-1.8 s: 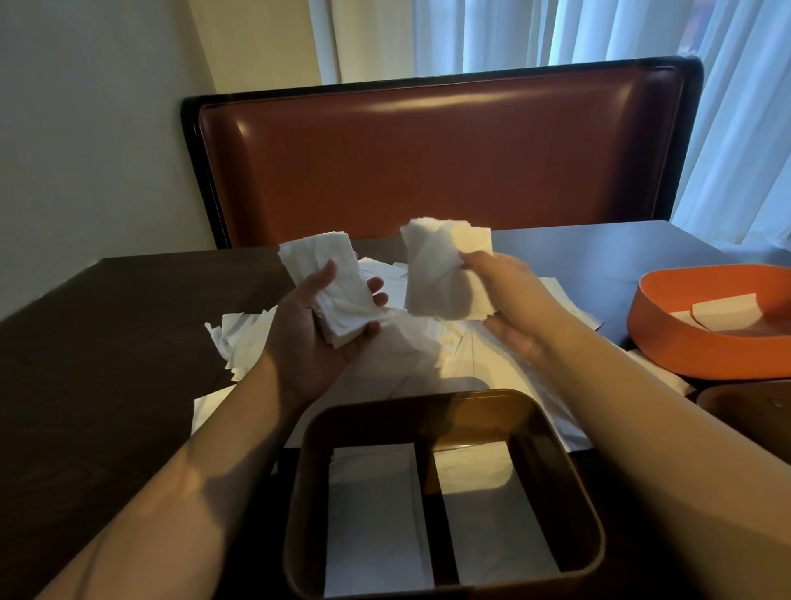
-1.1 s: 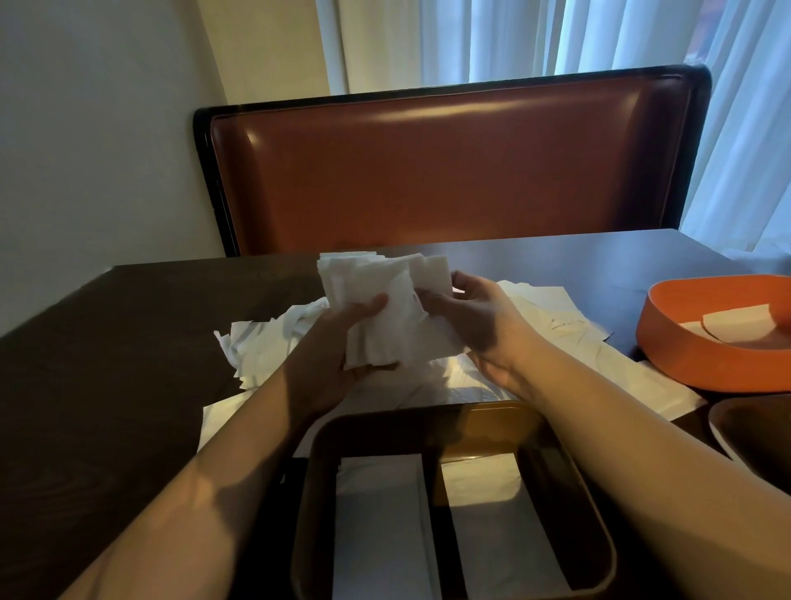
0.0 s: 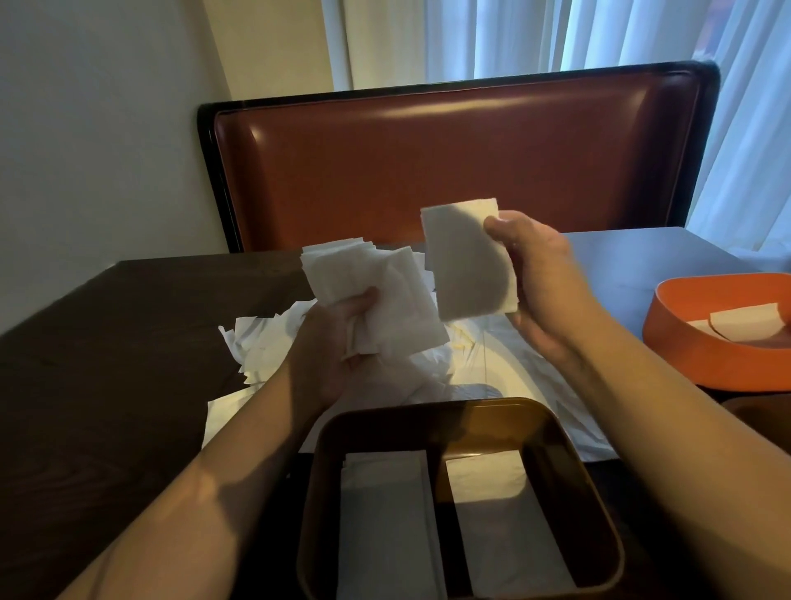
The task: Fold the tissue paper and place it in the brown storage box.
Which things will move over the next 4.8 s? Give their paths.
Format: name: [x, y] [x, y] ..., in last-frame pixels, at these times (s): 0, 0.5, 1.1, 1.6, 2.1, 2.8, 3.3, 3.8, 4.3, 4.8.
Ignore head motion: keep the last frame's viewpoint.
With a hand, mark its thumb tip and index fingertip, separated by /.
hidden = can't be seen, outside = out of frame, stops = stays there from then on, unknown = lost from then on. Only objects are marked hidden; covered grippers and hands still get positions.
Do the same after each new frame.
stack of folded white tissues: [340, 278] [344, 282] [349, 286] [343, 281] [366, 292] [389, 306] [376, 262] [386, 289] [390, 297] [410, 254]
small bunch of white tissues: [403, 304] [412, 309] [419, 290] [422, 277] [427, 291] hidden hidden hidden hidden hidden
right hand: [488, 225]/[467, 236] [425, 276]/[424, 276] [433, 272]/[431, 269] [446, 265]/[440, 272] [435, 279]/[436, 286] [403, 282]/[417, 277] [395, 288]/[402, 260] [395, 308]/[395, 292] [391, 320]/[392, 292] [428, 285]/[420, 250]

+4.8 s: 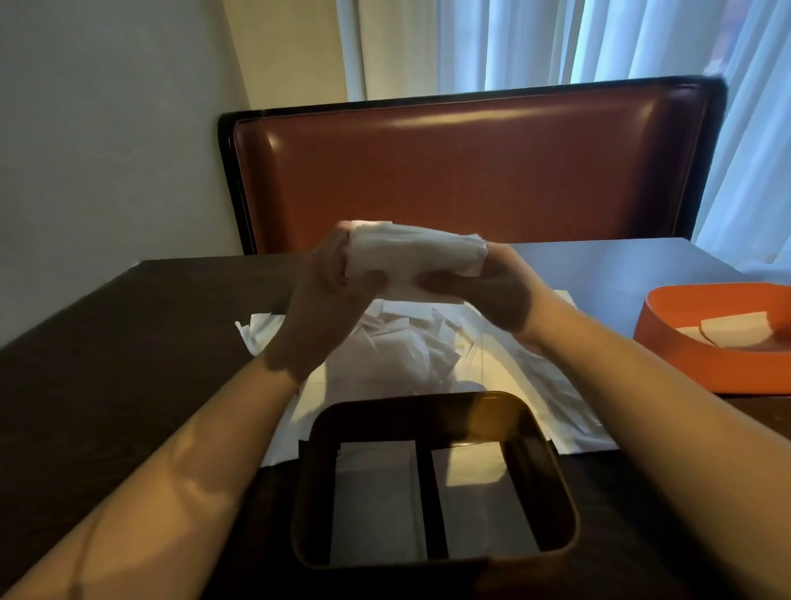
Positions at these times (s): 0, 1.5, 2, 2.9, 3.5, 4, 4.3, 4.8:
stack of folded white tissues: [412, 257] [473, 491] [480, 481] stops
stack of folded white tissues: hidden hidden hidden hidden [367, 281] [375, 263] [395, 308] [385, 295]
folded white tissue: hidden hidden hidden hidden [417, 273] [386, 310] [402, 307] [403, 290]
left hand: [387, 273]/[388, 233] [449, 454]/[426, 476] [406, 362]/[418, 357] [369, 310]/[372, 306] [352, 276]/[353, 272] [357, 267]/[373, 274] [370, 271]/[396, 284] [348, 269]/[363, 272]
right hand: [427, 286]/[422, 255] [460, 422]/[434, 421] [463, 400]/[455, 403] [423, 298]/[415, 298] [429, 267]/[432, 267] [399, 288]/[403, 283] [407, 280]/[414, 265] [424, 260]/[419, 251]

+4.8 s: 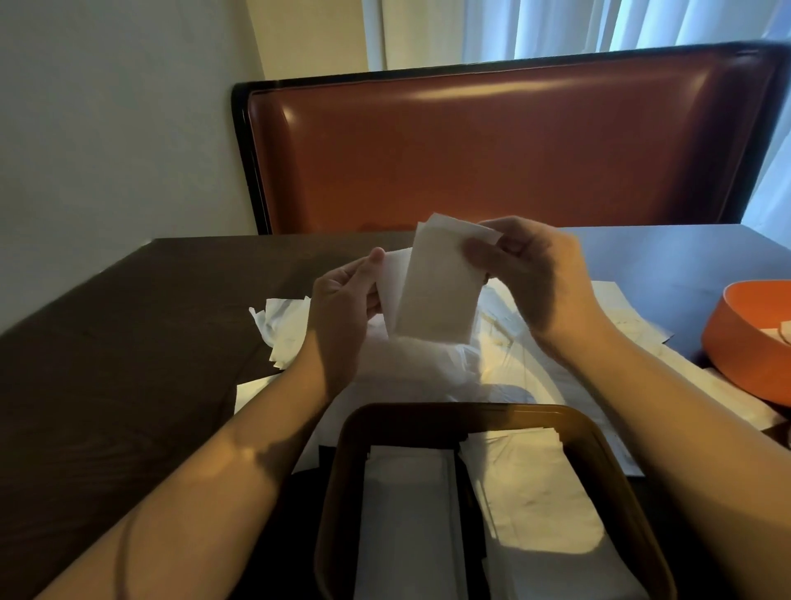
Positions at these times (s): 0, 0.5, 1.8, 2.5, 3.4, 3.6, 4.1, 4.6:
stack of folded white tissues: [420, 285] [434, 298] [414, 294] [417, 285] [417, 314] [388, 276] [373, 281] [372, 278]
pair of folded white tissues: hidden hidden hidden hidden hidden hidden [463, 317] [487, 269]
left hand: [378, 254]/[395, 257] [403, 251]/[425, 277] [385, 286]/[384, 256] [385, 289]/[396, 257] [442, 292]/[477, 311] [395, 266]/[439, 262] [375, 256]/[411, 255] [389, 257]/[403, 244]
right hand: [469, 245]/[463, 235] [450, 251]/[450, 247] [434, 296]/[442, 279] [437, 280]/[436, 265] [445, 258]/[438, 266] [482, 249]/[484, 277] [455, 302]/[467, 317] [499, 249]/[488, 247]

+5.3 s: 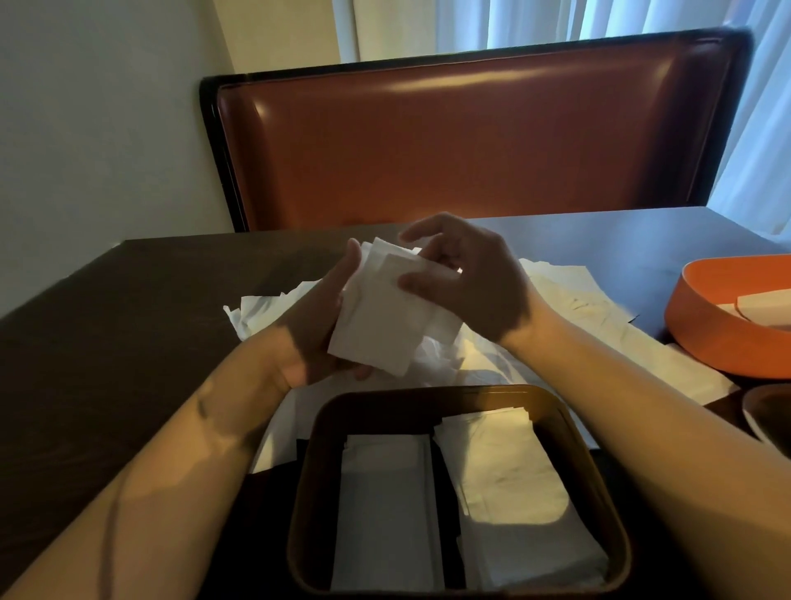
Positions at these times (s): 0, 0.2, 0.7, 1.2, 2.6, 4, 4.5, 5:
stack of folded white tissues: [377, 309] [389, 310] [372, 297] [325, 252] [398, 297] [394, 279] [402, 281] [411, 274]
pair of folded white tissues: [402, 309] [414, 303] [421, 266] [469, 236] hidden hidden hidden hidden
left hand: [356, 242]/[413, 286] [399, 305]/[409, 293] [397, 299]/[403, 284] [358, 265]/[351, 258] [373, 257]/[423, 278] [358, 282]/[371, 266] [377, 291]/[385, 266] [352, 240]/[429, 280]
right hand: [401, 277]/[403, 240] [398, 276]/[407, 237] [462, 233]/[456, 240] [491, 216]/[478, 206] [417, 257]/[418, 254] [398, 298]/[424, 255] [386, 296]/[406, 276] [425, 260]/[418, 251]

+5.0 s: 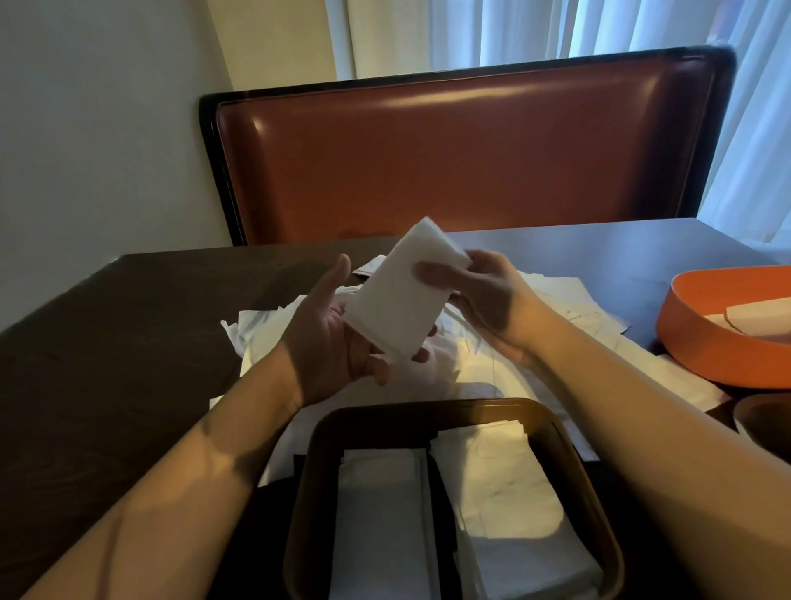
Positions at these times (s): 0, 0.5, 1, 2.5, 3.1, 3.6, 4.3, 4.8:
stack of folded white tissues: [405, 289] [366, 272] [332, 277] [335, 279] [355, 283] [335, 277] [350, 285] [358, 290]
fanned bunch of white tissues: hidden hidden [437, 326] [454, 266] [435, 296] [454, 289] [431, 297] [438, 287]
left hand: [348, 257]/[424, 295] [367, 300]/[395, 280] [336, 276]/[364, 268] [342, 276]/[362, 270] [357, 270]/[379, 271] [342, 259]/[359, 257] [362, 272]/[370, 273] [369, 281]/[378, 273]
right hand: [419, 275]/[412, 266] [421, 289]/[432, 318] [431, 299]/[438, 317] [465, 254]/[454, 246] [442, 267]/[433, 253] [449, 250]/[439, 245] [427, 268]/[425, 247] [437, 247]/[428, 237]

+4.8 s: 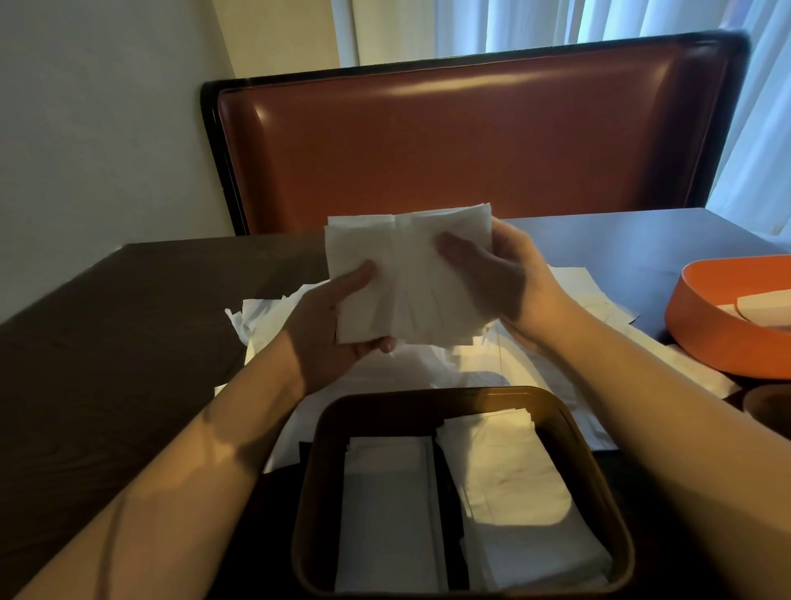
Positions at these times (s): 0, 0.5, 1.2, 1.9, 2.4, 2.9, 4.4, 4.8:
stack of folded white tissues: [363, 277] [368, 293] [397, 289] [386, 240] [401, 280] [404, 291] [402, 511] [397, 499]
fanned bunch of white tissues: [445, 275] [428, 284] hidden hidden hidden hidden hidden hidden
left hand: [375, 268]/[384, 260] [388, 273]/[407, 276] [380, 266]/[417, 276] [386, 245]/[372, 234] [380, 285]/[370, 256] [379, 300]/[385, 279] [396, 480]/[406, 472] [362, 342]/[389, 360]
right hand: [445, 233]/[435, 223] [432, 247]/[424, 238] [416, 256]/[431, 278] [403, 270]/[413, 251] [411, 292]/[416, 269] [399, 319]/[407, 297] [448, 379]/[453, 398] [487, 306]/[483, 323]

